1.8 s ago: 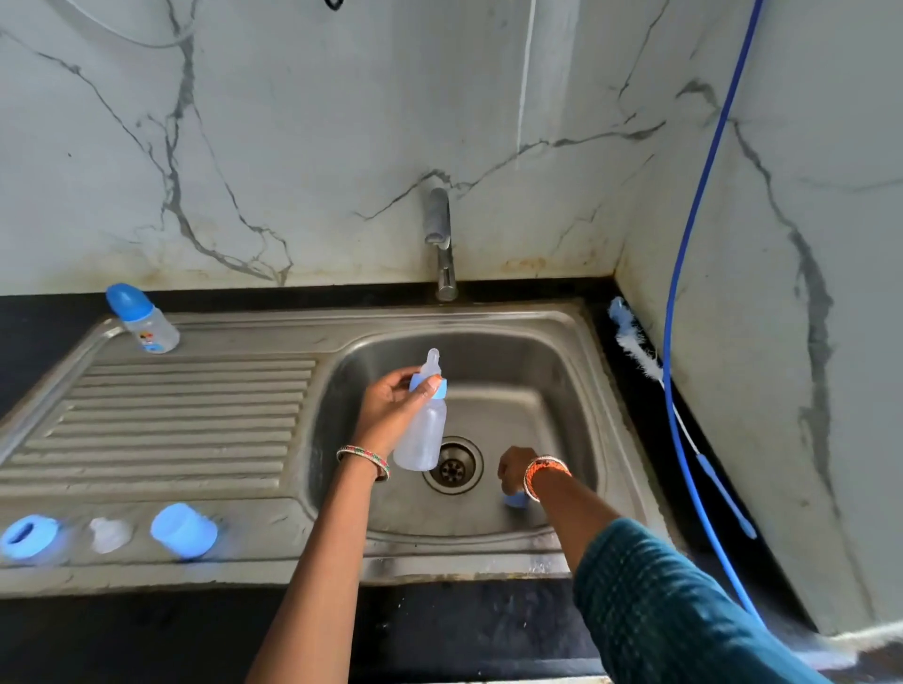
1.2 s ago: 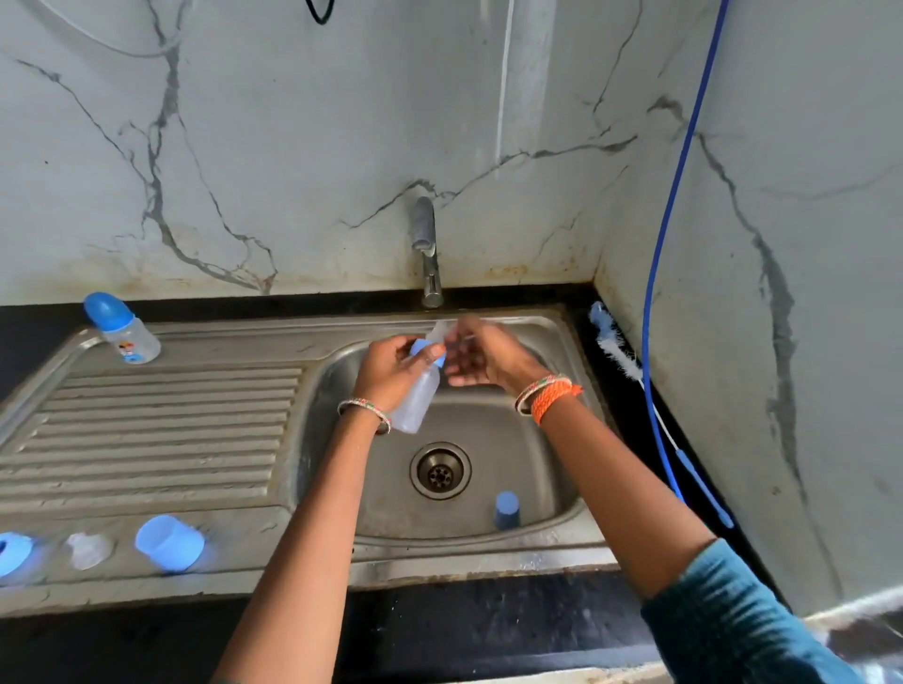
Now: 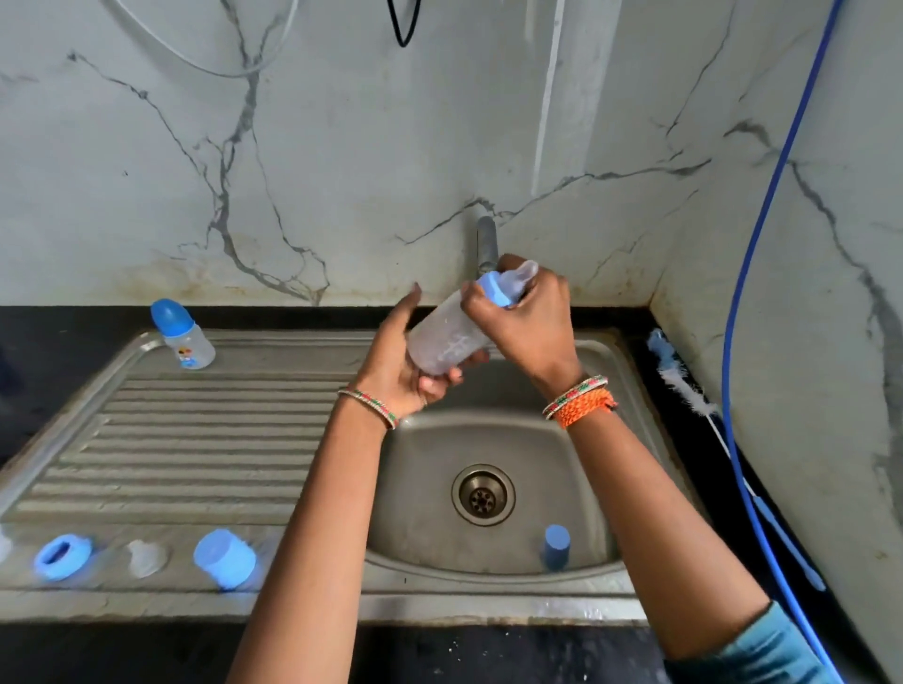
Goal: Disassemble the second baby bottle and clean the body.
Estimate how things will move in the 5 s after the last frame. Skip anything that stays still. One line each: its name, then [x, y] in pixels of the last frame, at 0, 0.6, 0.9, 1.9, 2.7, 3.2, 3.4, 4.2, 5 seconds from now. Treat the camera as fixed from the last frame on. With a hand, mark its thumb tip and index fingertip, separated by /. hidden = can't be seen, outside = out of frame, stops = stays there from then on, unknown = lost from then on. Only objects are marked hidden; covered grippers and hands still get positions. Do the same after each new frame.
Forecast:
clear baby bottle body: [447, 336] [445, 346] [435, 364] [415, 531] [418, 520] stops
small blue screw ring: [497, 289] [498, 316] [486, 330] [425, 507] [463, 262] [461, 285] [447, 289] [458, 292] [455, 282]
clear bottle nipple: [521, 275] [516, 309] [503, 319] [427, 504] [460, 258] [464, 286] [456, 295] [460, 297] [457, 287]
left hand: [432, 289]/[480, 330] [426, 330]/[433, 335] [414, 337]/[436, 376] [401, 425]/[406, 437] [446, 274]/[459, 255] [469, 285]/[469, 281] [463, 292]/[456, 289] [452, 307]/[454, 288] [458, 283]/[454, 285]
right hand: [470, 284]/[508, 307] [469, 301]/[487, 335] [456, 339]/[470, 333] [418, 527]/[408, 496] [466, 264]/[461, 264] [461, 282]/[452, 280] [459, 309]/[436, 287] [457, 298]/[452, 292] [454, 286]/[447, 284]

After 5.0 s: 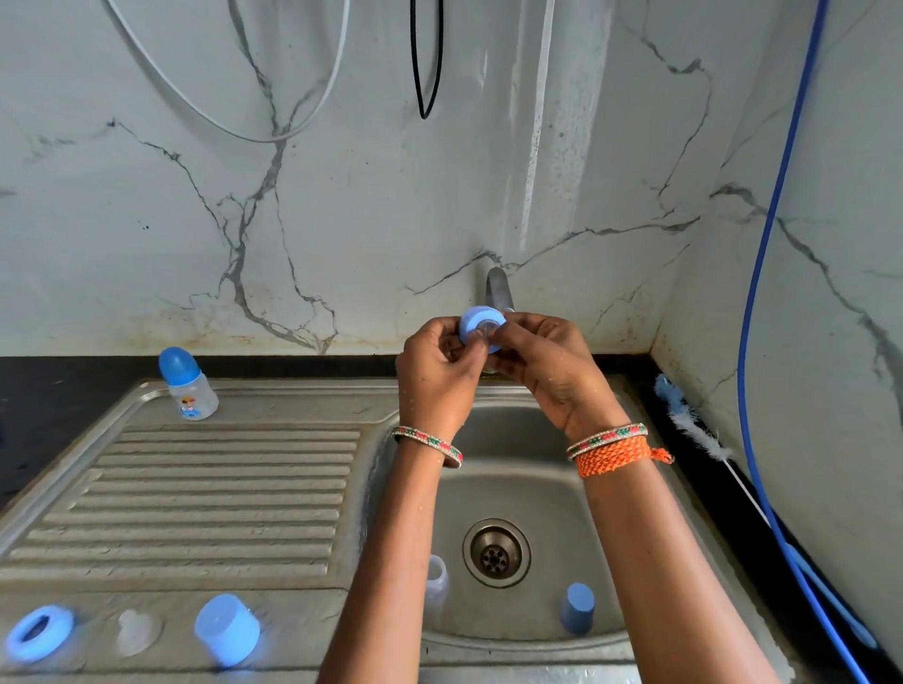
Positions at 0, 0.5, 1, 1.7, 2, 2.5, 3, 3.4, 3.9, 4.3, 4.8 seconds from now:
clear baby bottle body: [436, 584] [436, 584] [436, 584] [436, 584] [436, 584] [436, 584] [436, 584] [436, 584] [520, 473] [560, 449] [426, 415]
small blue screw ring: [483, 326] [496, 336] [506, 353] [487, 409] [480, 474] [460, 499] stops
clear bottle nipple: [487, 330] [472, 337] [457, 344] [456, 416] [441, 489] [431, 522] stops
blue and white bottle brush: [746, 487] [746, 487] [746, 487] [746, 487] [746, 487] [746, 487] [746, 487] [746, 487] [746, 487] [734, 478] [564, 400]
left hand: [487, 326]/[481, 328] [470, 335]/[481, 333] [456, 343]/[446, 347] [464, 423]/[462, 400] [449, 502]/[441, 493] [428, 528]/[426, 516] [422, 497]/[433, 491] [415, 499]/[431, 489] [513, 452]/[516, 469] [560, 429]/[549, 436] [411, 398]/[431, 412]
right hand: [483, 329]/[476, 327] [493, 339]/[493, 325] [492, 353]/[485, 329] [487, 421]/[477, 413] [485, 478]/[481, 474] [458, 502]/[468, 498] [463, 485]/[463, 488] [424, 590]/[412, 554] [562, 462]/[562, 448] [731, 483]/[736, 481] [569, 408]/[565, 406]

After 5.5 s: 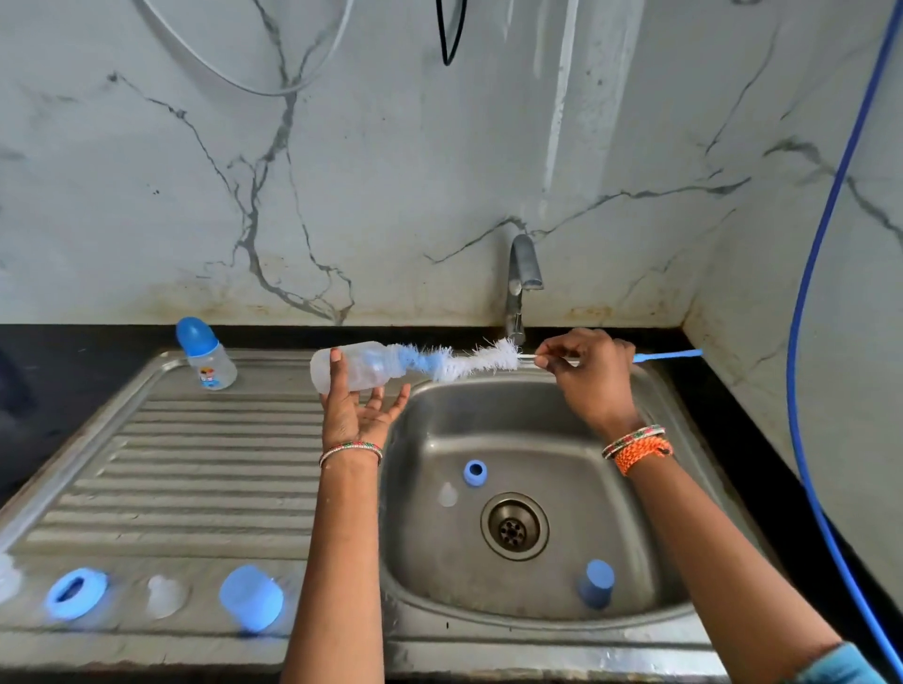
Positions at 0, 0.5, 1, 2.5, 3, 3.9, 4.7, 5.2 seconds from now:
clear baby bottle body: [356, 367] [382, 373] [349, 387] [348, 386] [336, 395] [336, 391] [346, 397] [336, 391]
blue and white bottle brush: [531, 358] [507, 413] [493, 372] [487, 392] [474, 399] [470, 392] [483, 407] [483, 399]
left hand: [344, 345]/[359, 360] [374, 355]/[385, 364] [340, 368]/[345, 389] [321, 377]/[341, 369] [312, 377]/[336, 378] [317, 379]/[342, 381] [339, 371]/[351, 379] [321, 377]/[340, 378]
right hand: [537, 354]/[535, 355] [510, 404]/[512, 432] [570, 365]/[562, 364] [570, 386]/[576, 400] [554, 409]/[562, 395] [554, 384]/[560, 386] [565, 408]/[561, 410] [562, 409]/[567, 400]

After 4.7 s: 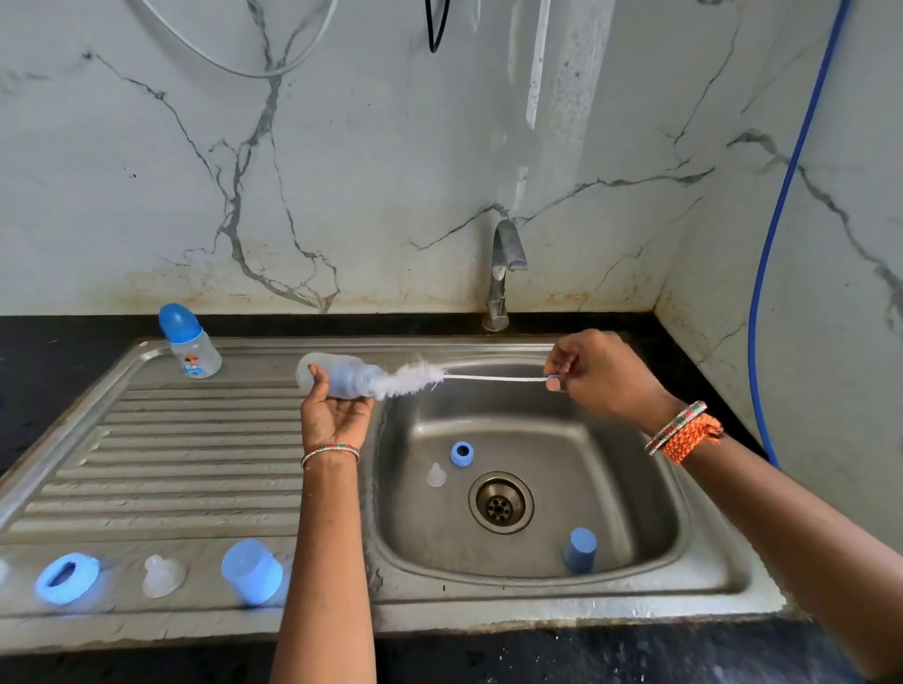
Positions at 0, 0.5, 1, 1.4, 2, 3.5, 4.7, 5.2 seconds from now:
blue and white bottle brush: [476, 378] [475, 371] [487, 373] [486, 372] [482, 343] [480, 395] [478, 389] [478, 401]
left hand: [334, 348]/[343, 359] [314, 357]/[333, 358] [332, 352]/[344, 341] [330, 350]/[345, 341] [326, 346]/[339, 336] [321, 353]/[324, 349] [308, 353]/[325, 352] [308, 355]/[320, 352]
right hand: [551, 379]/[547, 380] [548, 380]/[553, 371] [564, 378]/[573, 383] [563, 378]/[572, 382] [568, 344]/[570, 341] [549, 402]/[565, 424] [546, 380]/[564, 415] [536, 416]/[557, 426]

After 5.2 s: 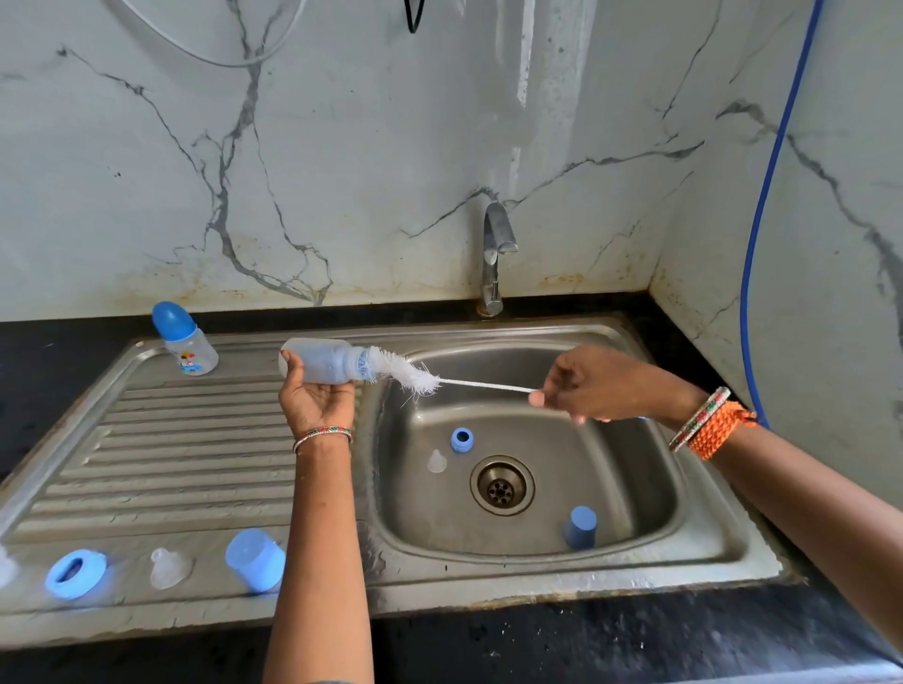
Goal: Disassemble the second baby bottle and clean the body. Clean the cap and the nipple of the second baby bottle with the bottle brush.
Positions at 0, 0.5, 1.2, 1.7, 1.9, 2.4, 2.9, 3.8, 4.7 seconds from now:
clear baby bottle body: [325, 361] [317, 360] [324, 356] [328, 361] [328, 375] [337, 366] [333, 366] [441, 448] [446, 505]
blue and white bottle brush: [471, 384] [463, 371] [470, 372] [468, 362] [464, 370] [471, 385] [472, 389] [582, 376] [546, 377]
left hand: [300, 345]/[313, 342] [296, 340]/[303, 337] [308, 337]/[325, 332] [314, 330]/[334, 344] [318, 349]/[333, 359] [322, 342]/[340, 349] [323, 345]/[341, 351] [472, 431]/[449, 437] [461, 454]/[471, 420]
right hand: [529, 395]/[551, 404] [531, 382]/[546, 392] [545, 365]/[559, 403] [538, 355]/[552, 380] [546, 361]/[556, 363] [540, 382]/[533, 407] [542, 393]/[531, 412] [640, 404]/[630, 423] [598, 401]/[586, 392]

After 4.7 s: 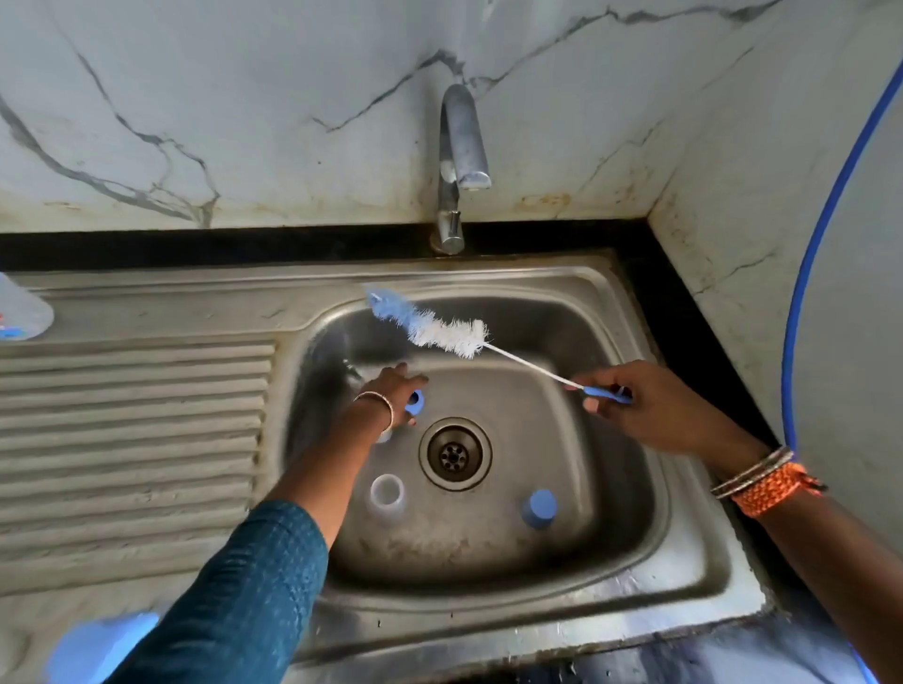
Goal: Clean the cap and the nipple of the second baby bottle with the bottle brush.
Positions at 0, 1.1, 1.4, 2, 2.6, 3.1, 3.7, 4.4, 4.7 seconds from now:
small blue screw ring: [413, 402] [202, 341] [200, 340] [162, 347] [211, 298] [139, 334] [80, 340] [140, 356] [145, 337]
blue and white bottle brush: [516, 360] [500, 339] [487, 352] [480, 352] [472, 371] [458, 380] [465, 329] [483, 324] [471, 349]
left hand: [408, 421]/[421, 377] [204, 303]/[255, 278] [214, 304]/[251, 276] [201, 306]/[208, 283] [212, 258]/[232, 267] [160, 286]/[226, 251] [119, 289]/[184, 256] [154, 302]/[204, 258] [157, 282]/[218, 246]
right hand: [582, 400]/[567, 382] [644, 358]/[633, 358] [611, 385]/[605, 408] [582, 379]/[587, 413] [583, 384]/[606, 447] [570, 405]/[595, 454] [577, 373]/[603, 378] [647, 342]/[652, 346] [602, 343]/[599, 397]

